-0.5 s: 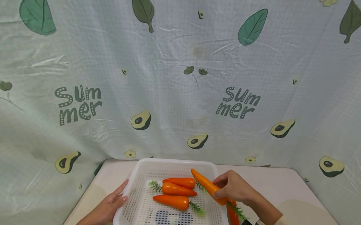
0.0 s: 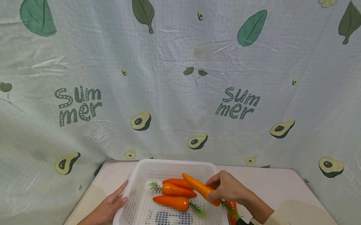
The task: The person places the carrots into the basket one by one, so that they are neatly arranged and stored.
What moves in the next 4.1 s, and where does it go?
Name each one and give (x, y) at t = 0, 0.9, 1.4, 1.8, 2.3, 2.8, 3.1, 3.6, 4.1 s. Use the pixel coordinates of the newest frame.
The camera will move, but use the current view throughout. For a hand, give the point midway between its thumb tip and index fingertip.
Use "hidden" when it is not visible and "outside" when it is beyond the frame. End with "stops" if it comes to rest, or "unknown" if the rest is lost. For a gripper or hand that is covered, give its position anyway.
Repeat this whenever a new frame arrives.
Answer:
orange toy carrot with green leaves: (202, 189) (190, 191) (184, 193) (180, 195) (178, 198) (175, 202) (174, 203) stops
right hand: (203, 194) (192, 196) (186, 197) (183, 197) (180, 201) (178, 203) (178, 204) stops

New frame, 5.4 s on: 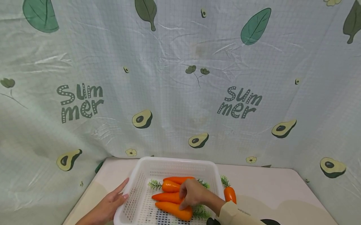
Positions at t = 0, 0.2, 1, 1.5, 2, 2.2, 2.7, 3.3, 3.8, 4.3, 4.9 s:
orange toy carrot with green leaves: (230, 196) (230, 196) (230, 196) (230, 196) (230, 196) (230, 196) (247, 210) (244, 209) (248, 204) (251, 195) (252, 189)
right hand: (178, 204) (178, 199) (200, 182) (218, 181) (229, 190) (230, 192) (230, 200) (229, 201) (230, 194) (233, 187) (231, 183)

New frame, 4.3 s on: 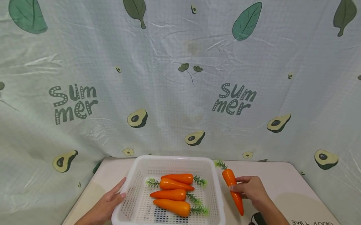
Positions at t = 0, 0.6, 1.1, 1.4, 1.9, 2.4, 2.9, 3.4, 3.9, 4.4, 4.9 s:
orange toy carrot with green leaves: (233, 189) (232, 186) (228, 186) (227, 185) (223, 184) (219, 184) (213, 185) (205, 187) (199, 189) (196, 191) (192, 192)
right hand: (229, 183) (228, 179) (224, 179) (223, 179) (218, 178) (213, 179) (207, 180) (200, 182) (192, 185) (188, 187) (185, 188)

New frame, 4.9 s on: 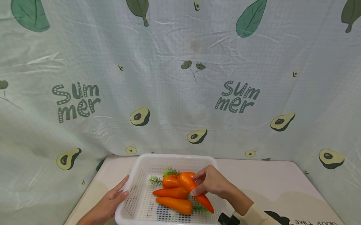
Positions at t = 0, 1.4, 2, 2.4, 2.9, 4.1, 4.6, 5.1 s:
orange toy carrot with green leaves: (195, 191) (185, 198) (179, 201) (177, 202) (176, 202) (173, 206) stops
right hand: (187, 186) (178, 196) (174, 199) (172, 200) (170, 200) (166, 203) stops

